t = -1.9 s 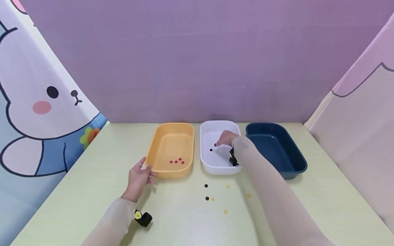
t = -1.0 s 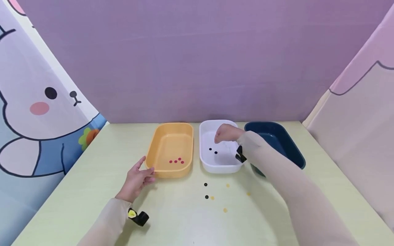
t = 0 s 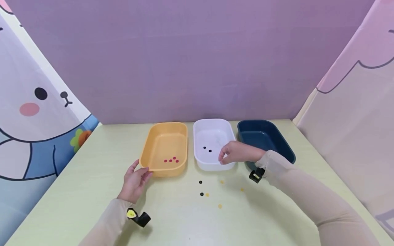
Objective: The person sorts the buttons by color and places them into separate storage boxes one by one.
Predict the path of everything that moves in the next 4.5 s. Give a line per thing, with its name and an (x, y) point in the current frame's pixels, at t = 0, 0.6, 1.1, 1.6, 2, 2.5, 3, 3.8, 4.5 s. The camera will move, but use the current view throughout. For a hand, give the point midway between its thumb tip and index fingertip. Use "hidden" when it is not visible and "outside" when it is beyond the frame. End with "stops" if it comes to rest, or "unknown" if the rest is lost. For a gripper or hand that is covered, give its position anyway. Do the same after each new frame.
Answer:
black button: (202, 194) (202, 194) (202, 194) (202, 194) (202, 194) (202, 194) (201, 193) (202, 198) (202, 202)
right hand: (220, 163) (220, 171) (219, 181) (212, 190) (205, 193) stops

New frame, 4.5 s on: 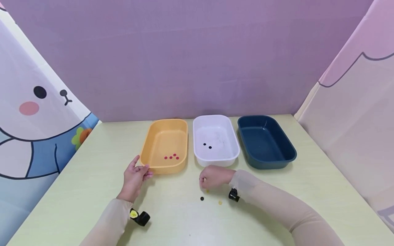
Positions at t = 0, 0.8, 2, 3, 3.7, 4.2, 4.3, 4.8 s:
black button: (202, 199) (201, 199) (208, 173) (214, 149) (218, 141) (216, 140) (216, 138) (213, 133)
right hand: (202, 189) (201, 201) (208, 171) (214, 149) (217, 140) (218, 137) (218, 136) (215, 133)

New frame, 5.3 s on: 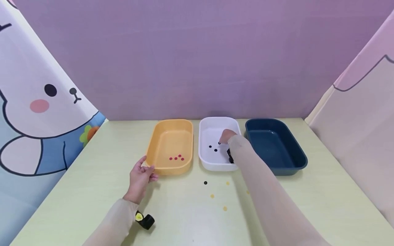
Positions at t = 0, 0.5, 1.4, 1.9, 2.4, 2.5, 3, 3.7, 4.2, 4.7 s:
black button: (219, 143) (219, 151) stops
black button: (206, 182) (206, 182) (206, 182) (206, 182) (206, 182) (206, 182) (206, 183) (207, 184) (211, 185) (222, 185)
right hand: (221, 142) (220, 144) (210, 152) (209, 169) (205, 182) (205, 182) (202, 183) (208, 187) (212, 186) (225, 185)

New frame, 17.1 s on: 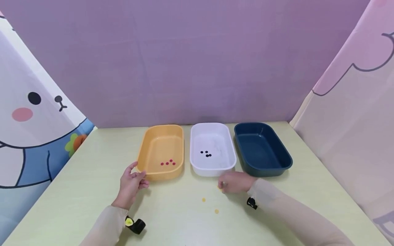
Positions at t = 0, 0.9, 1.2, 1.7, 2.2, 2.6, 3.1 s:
yellow button: (222, 190) (230, 191) (236, 191) (251, 187) (255, 178) (257, 163) (257, 153)
right hand: (221, 192) (229, 191) (236, 191) (251, 186) (258, 179) (259, 163) (258, 154)

